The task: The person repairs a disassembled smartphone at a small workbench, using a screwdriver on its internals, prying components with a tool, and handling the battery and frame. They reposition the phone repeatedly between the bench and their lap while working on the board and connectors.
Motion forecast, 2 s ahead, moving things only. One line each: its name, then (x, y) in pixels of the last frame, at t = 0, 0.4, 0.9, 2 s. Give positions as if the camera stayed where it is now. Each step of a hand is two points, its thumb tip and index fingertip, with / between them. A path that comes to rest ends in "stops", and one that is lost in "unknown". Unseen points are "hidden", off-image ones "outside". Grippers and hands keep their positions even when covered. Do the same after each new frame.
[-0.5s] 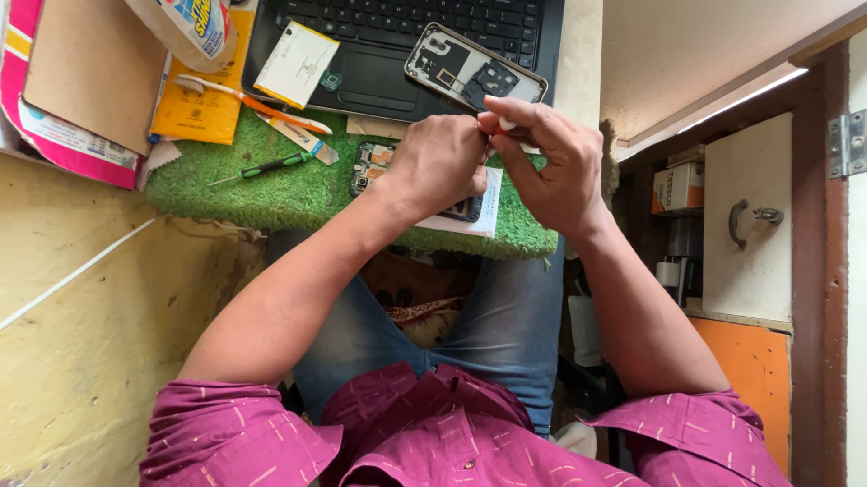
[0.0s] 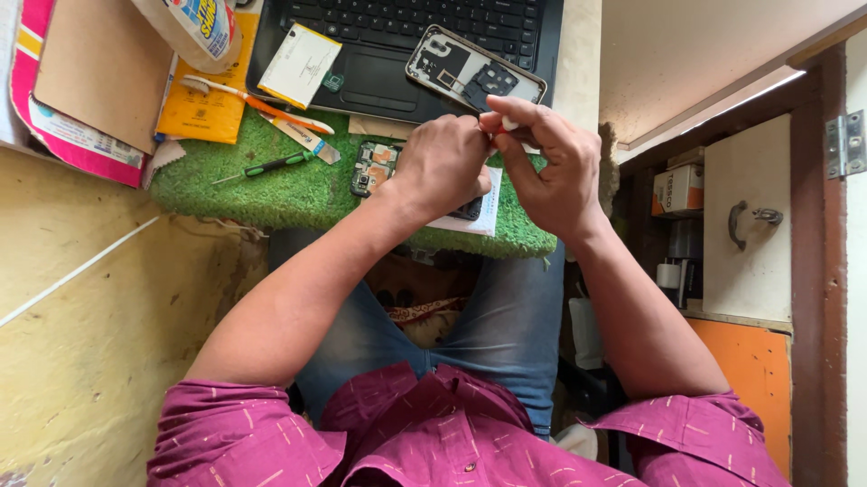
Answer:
small red screwdriver with white cap: (497, 133) (502, 132) (533, 124) (515, 152)
left hand: (478, 161)/(477, 153) (478, 165)/(479, 150) (482, 171)/(473, 152) (437, 129)/(421, 127)
right hand: (496, 134)/(493, 98) (505, 132)/(506, 102) (540, 117)/(551, 85) (514, 147)/(515, 119)

